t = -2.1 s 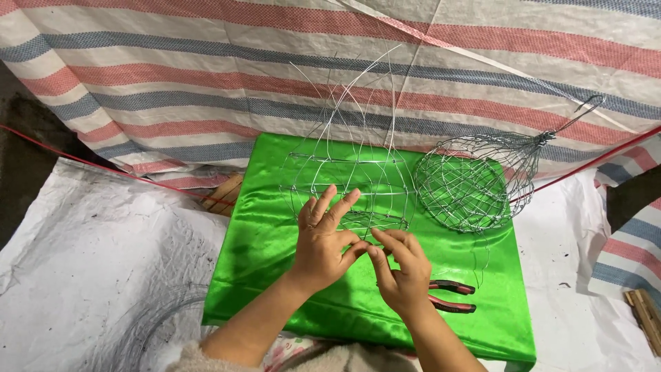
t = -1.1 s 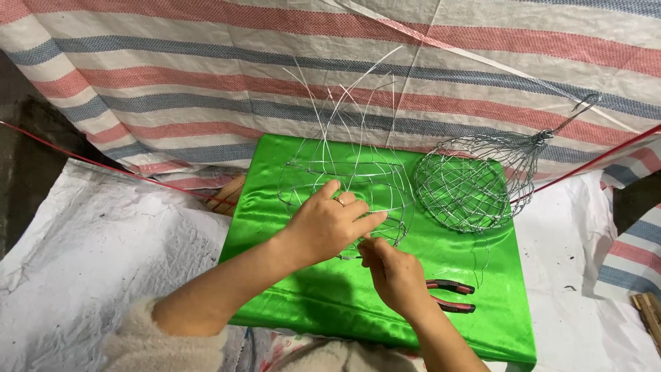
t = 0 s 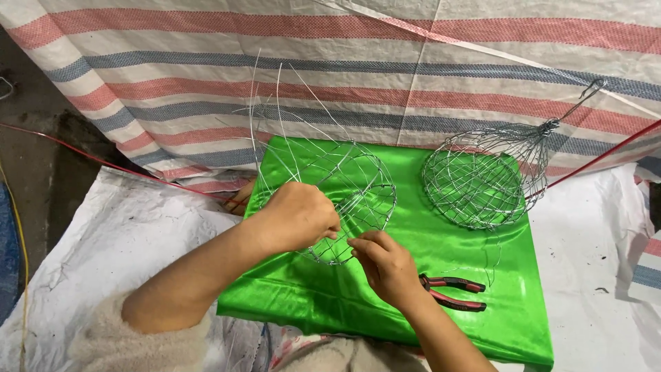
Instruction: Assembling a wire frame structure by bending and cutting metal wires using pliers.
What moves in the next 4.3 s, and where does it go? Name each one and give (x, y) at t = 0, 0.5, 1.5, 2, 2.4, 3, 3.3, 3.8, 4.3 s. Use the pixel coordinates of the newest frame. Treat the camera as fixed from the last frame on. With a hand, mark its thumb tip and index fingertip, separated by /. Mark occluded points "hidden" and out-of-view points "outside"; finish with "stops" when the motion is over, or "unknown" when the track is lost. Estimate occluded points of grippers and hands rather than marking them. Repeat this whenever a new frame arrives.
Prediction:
unfinished wire basket frame: (336, 198) (327, 197) (352, 209) (357, 207) stops
red and black pliers: (439, 290) (439, 290) (439, 290) (439, 290) (424, 281) (451, 282) (432, 300) (442, 251) (437, 245)
long single wire strand: hidden hidden (263, 241) (264, 236) (286, 210) (291, 208) (290, 210) (293, 210) (288, 223)
left hand: (330, 232)/(324, 233) (324, 231)/(321, 228) (332, 221)/(354, 212) (333, 228)/(359, 214) (355, 226)/(353, 229) (358, 231)/(365, 225) (360, 238)/(370, 226) stops
right hand: (357, 252)/(353, 240) (331, 264)/(336, 248) (390, 237)/(388, 231) (393, 254)/(393, 230) (425, 290)/(439, 263) (449, 296)/(440, 278) (433, 316)/(410, 300) (432, 267)/(439, 238) (431, 257)/(437, 235)

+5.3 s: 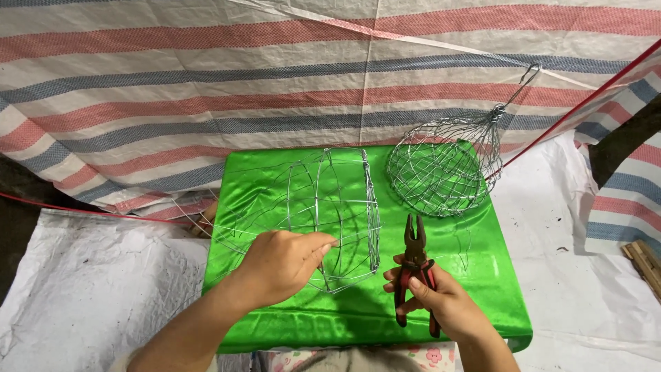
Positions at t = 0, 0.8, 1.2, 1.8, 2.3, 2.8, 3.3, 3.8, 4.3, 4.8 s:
red and black pliers: (415, 267) (415, 270) (414, 275) (412, 286) (414, 287) (416, 286) (416, 284) (419, 296) (424, 312) (430, 302)
long single wire strand: (248, 252) (243, 233) (249, 234) (259, 257) (258, 261) (258, 261) (259, 259) (257, 259) (262, 258) (289, 270)
left hand: (325, 251)/(334, 243) (309, 247)/(320, 240) (331, 246)/(326, 243) (346, 252)/(341, 254) (345, 255)/(341, 258) (347, 256)/(342, 260) (348, 256)/(344, 260) (327, 264)/(340, 267) (328, 270)/(350, 272) (353, 253)/(362, 260)
right hand: (411, 283)/(398, 262) (409, 283)/(398, 263) (409, 292)/(395, 267) (408, 305)/(388, 281) (408, 305)/(391, 285) (410, 302)/(393, 282) (409, 301)/(393, 276) (414, 314)/(396, 303) (429, 328)/(432, 351) (447, 328)/(425, 320)

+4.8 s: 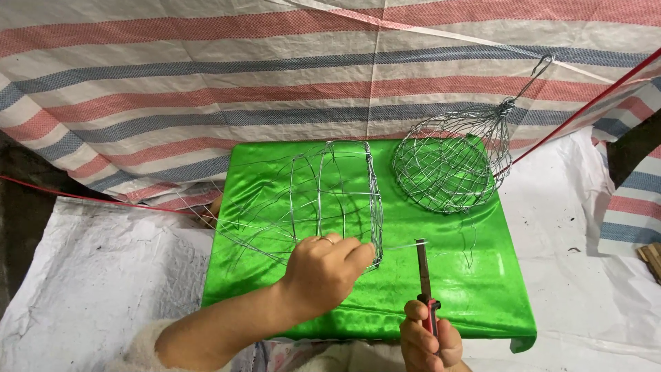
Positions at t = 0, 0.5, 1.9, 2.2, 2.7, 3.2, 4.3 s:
red and black pliers: (428, 300) (421, 304) (423, 256) (423, 252) (412, 252) (414, 256) (411, 250)
long single wire strand: (284, 263) (265, 245) (224, 241) (224, 242) (222, 248) (231, 225) (232, 212)
left hand: (350, 248)/(358, 255) (328, 235)/(344, 241) (306, 230)/(309, 240) (308, 230)/(311, 240) (306, 239)/(318, 245) (312, 234)/(326, 238) (325, 224)/(329, 226)
right hand: (444, 326)/(422, 317) (424, 327)/(400, 313) (431, 276)/(415, 235) (435, 271)/(413, 227) (430, 265)/(396, 243) (426, 275)/(396, 253) (417, 246)/(398, 239)

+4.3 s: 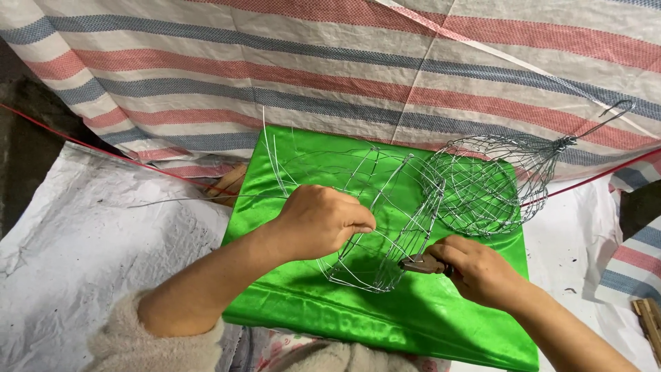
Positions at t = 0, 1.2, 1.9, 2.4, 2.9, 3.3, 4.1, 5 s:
unfinished wire basket frame: (374, 217) (356, 214) (359, 222) (373, 226) (369, 226) (364, 226) (373, 226) (383, 228)
red and black pliers: (439, 267) (406, 320) (400, 319) (407, 313) (410, 309) (426, 317) (455, 313) (465, 297)
long single wire strand: (274, 196) (258, 226) (281, 234) (303, 232) (302, 232) (293, 231) (303, 231) (302, 233)
left hand: (366, 225)/(369, 229) (347, 240)/(357, 238) (346, 242)/(353, 243) (364, 245)/(372, 249) (362, 246)/(371, 251) (364, 248)/(372, 256) (370, 248)/(376, 255) (380, 252)/(390, 260)
right hand: (446, 263)/(428, 253) (399, 340)/(385, 315) (391, 340)/(377, 317) (395, 328)/(386, 311) (399, 319)/(393, 301) (427, 339)/(408, 331) (443, 336)/(442, 305) (471, 316)/(472, 304)

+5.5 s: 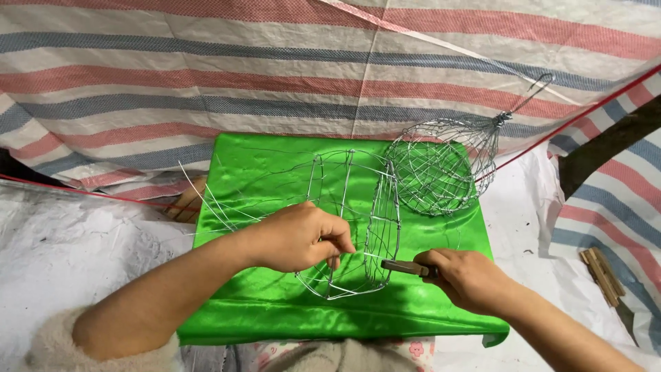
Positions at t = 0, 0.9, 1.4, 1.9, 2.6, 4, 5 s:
unfinished wire basket frame: (345, 221) (365, 210) (361, 214) (351, 212) (336, 218) (337, 224) (341, 229)
red and black pliers: (426, 272) (461, 307) (424, 288) (433, 256) (439, 267) (409, 312) (407, 322)
long single wire strand: (263, 232) (275, 226) (271, 227) (279, 238) (285, 255) (290, 274) (273, 270)
left hand: (341, 249)/(349, 259) (372, 250)/(383, 253) (377, 240)/(395, 242) (363, 230)/(380, 227) (352, 244)/(357, 237) (359, 270)/(369, 260) (333, 275)/(349, 275)
right hand: (427, 278)/(421, 264) (466, 330)/(468, 331) (402, 289)/(409, 269) (399, 255)/(407, 248) (416, 273)/(416, 259) (407, 329)/(387, 315) (421, 341)/(391, 341)

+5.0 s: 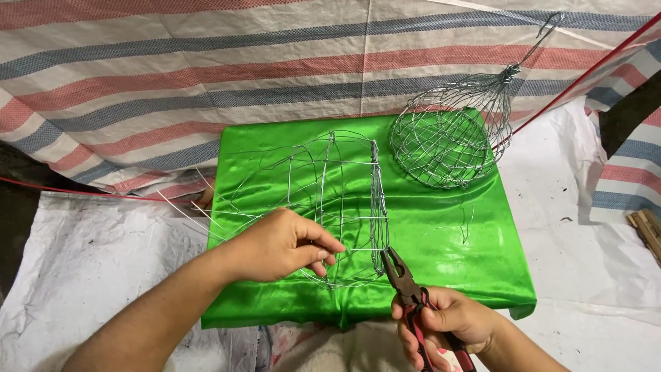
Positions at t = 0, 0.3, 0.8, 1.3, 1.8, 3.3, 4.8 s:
unfinished wire basket frame: (330, 209) (331, 208) (335, 206) (333, 207) (331, 206) (330, 210) (343, 215)
red and black pliers: (411, 298) (407, 300) (404, 295) (413, 297) (415, 300) (394, 300) (432, 253)
long single wire strand: (263, 253) (255, 247) (257, 239) (252, 240) (255, 238) (244, 214) (277, 251)
left hand: (323, 255)/(342, 254) (322, 253)/(338, 253) (331, 245)/(349, 245) (316, 244)/(347, 247) (315, 242)/(344, 245) (307, 238)/(330, 243) (338, 254)/(369, 244)
right hand: (425, 316)/(396, 317) (424, 319)/(391, 318) (418, 314)/(382, 309) (425, 313)/(395, 310) (431, 318)/(395, 316) (418, 306)/(398, 323) (400, 261)/(413, 248)

